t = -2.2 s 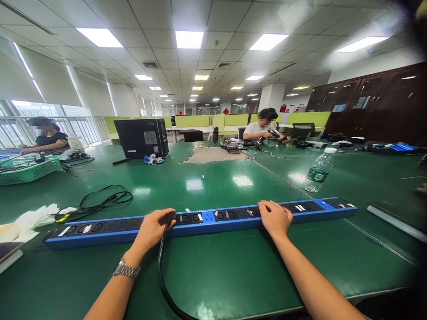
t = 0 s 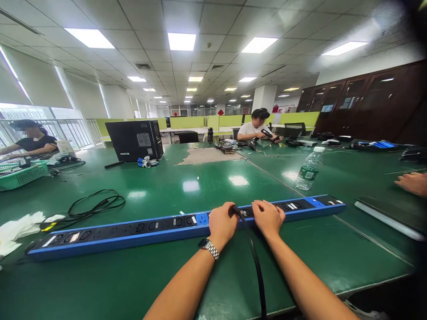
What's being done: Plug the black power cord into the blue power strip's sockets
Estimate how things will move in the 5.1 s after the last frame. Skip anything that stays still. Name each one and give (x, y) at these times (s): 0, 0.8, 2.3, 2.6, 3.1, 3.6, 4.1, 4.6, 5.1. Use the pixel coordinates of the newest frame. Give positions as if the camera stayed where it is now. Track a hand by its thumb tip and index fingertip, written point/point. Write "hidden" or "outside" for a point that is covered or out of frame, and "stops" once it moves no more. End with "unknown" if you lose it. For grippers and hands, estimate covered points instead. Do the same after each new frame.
black power cord: (256, 256) hidden (253, 249) (182, 264) (154, 284) (151, 278) (190, 269) (205, 266) (232, 259)

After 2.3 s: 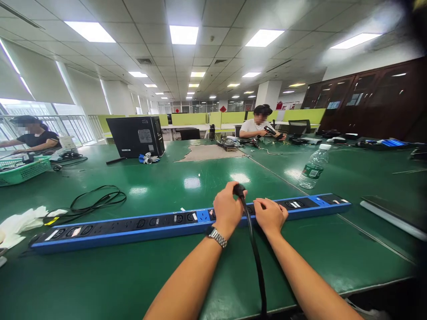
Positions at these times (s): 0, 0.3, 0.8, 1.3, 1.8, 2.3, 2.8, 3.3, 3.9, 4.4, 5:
black power cord: (255, 249) (183, 261) (155, 279) (152, 273) (191, 266) (205, 263) (233, 258) (253, 259) (245, 258) (261, 261) (257, 256)
left hand: (243, 194)/(239, 187) (189, 194)/(187, 189) (168, 214)/(168, 207) (169, 219)/(169, 212) (196, 213)/(195, 206) (205, 216)/(205, 207) (231, 210)/(230, 202) (242, 208)/(238, 202) (240, 208)/(237, 202) (241, 210)/(238, 205) (241, 210)/(240, 203)

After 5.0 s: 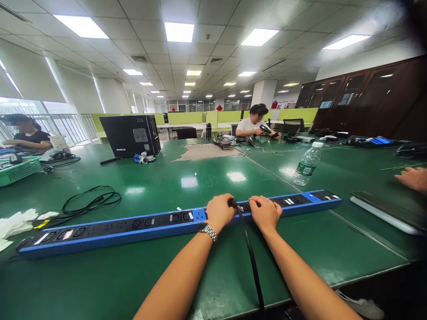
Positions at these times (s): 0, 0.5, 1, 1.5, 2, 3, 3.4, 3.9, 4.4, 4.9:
black power cord: (252, 252) (256, 255) (254, 250) (163, 274) (150, 283) (203, 261) (217, 258) (242, 255) (237, 255) (252, 257)
left hand: (237, 207)/(235, 201) (236, 207)/(236, 203) (241, 199)/(237, 191) (169, 203)/(166, 199) (163, 216)/(160, 210) (202, 212)/(201, 205) (224, 209)/(222, 203) (238, 207)/(235, 200) (235, 205)/(232, 201) (238, 208)/(233, 203)

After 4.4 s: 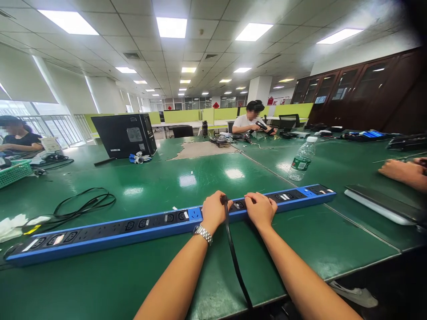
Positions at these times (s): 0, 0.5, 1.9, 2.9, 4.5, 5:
black power cord: (233, 252) (247, 254) (153, 279) (192, 262) (190, 262) (194, 254)
left hand: (230, 203)/(227, 199) (233, 205)/(228, 200) (155, 212)/(153, 209) (198, 211)/(196, 206) (195, 213)/(193, 204) (207, 204)/(206, 198)

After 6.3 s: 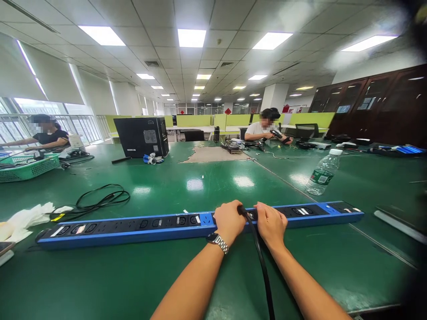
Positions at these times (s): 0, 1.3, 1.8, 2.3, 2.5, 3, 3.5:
black power cord: (261, 257) (138, 281) (148, 274) (182, 268) (199, 262) (215, 266) (243, 262)
left hand: (245, 213)/(242, 206) (162, 222)/(158, 215) (169, 220)/(167, 211) (196, 216)/(195, 208) (208, 214)/(206, 207) (210, 217)/(209, 209) (246, 213)/(243, 205)

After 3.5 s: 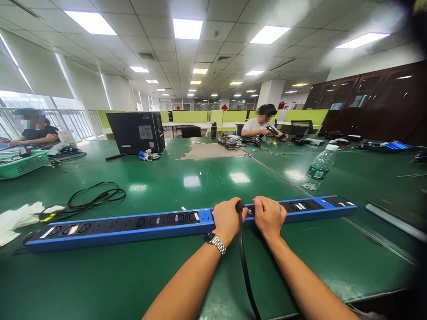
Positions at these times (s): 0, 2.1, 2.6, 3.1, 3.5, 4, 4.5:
black power cord: (243, 259) (149, 278) (198, 258) (208, 262) (252, 256) (268, 254) (258, 249)
left hand: (246, 209)/(242, 202) (168, 218)/(166, 211) (202, 210)/(199, 205) (208, 212)/(205, 206) (245, 208)/(240, 202) (246, 211)/(242, 205) (252, 191)/(244, 186)

